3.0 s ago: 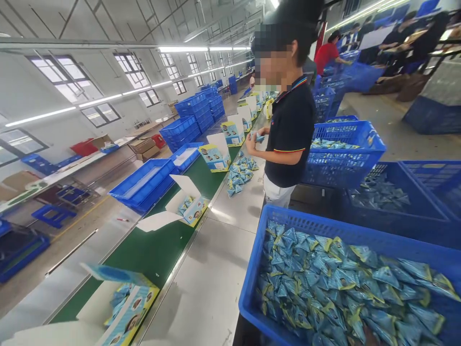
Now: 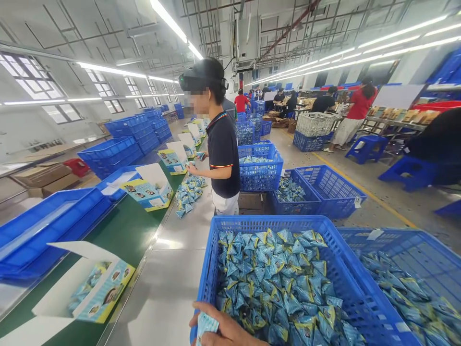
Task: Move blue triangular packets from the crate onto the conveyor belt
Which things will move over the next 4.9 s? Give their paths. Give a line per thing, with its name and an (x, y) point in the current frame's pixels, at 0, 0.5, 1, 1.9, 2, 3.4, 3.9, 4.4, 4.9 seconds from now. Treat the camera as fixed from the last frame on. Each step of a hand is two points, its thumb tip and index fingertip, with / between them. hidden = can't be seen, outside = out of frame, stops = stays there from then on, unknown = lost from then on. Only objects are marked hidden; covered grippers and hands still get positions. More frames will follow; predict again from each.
blue triangular packet: (206, 326) (233, 277) (231, 281) (208, 333) (201, 345) outside outside outside outside
right hand: outside/(190, 311) (227, 275)/(226, 260) (225, 281)/(223, 267) outside/(194, 310) outside/(190, 317) outside/(180, 339) outside outside outside

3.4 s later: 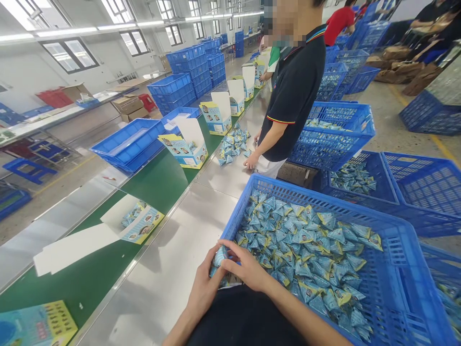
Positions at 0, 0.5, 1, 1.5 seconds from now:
blue triangular packet: (220, 257) (218, 260) (179, 258) (130, 272)
small bunch of blue triangular packets: (223, 277) (221, 279) (181, 277) (132, 283)
left hand: (228, 259)/(224, 244) (225, 263)/(222, 246) (181, 257)/(181, 251) (125, 270)/(137, 269)
right hand: (221, 261)/(216, 241) (218, 265)/(213, 245) (182, 276)/(181, 249) (127, 282)/(124, 270)

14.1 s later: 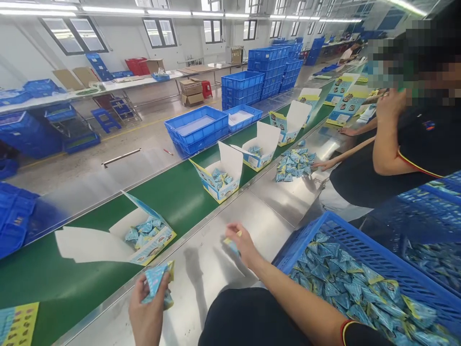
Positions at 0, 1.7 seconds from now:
blue triangular packet: (233, 243) (217, 186)
small bunch of blue triangular packets: (158, 284) (205, 285)
left hand: (164, 269)/(150, 275) (208, 257)/(203, 260)
right hand: (221, 238)/(221, 241) (219, 177)/(217, 181)

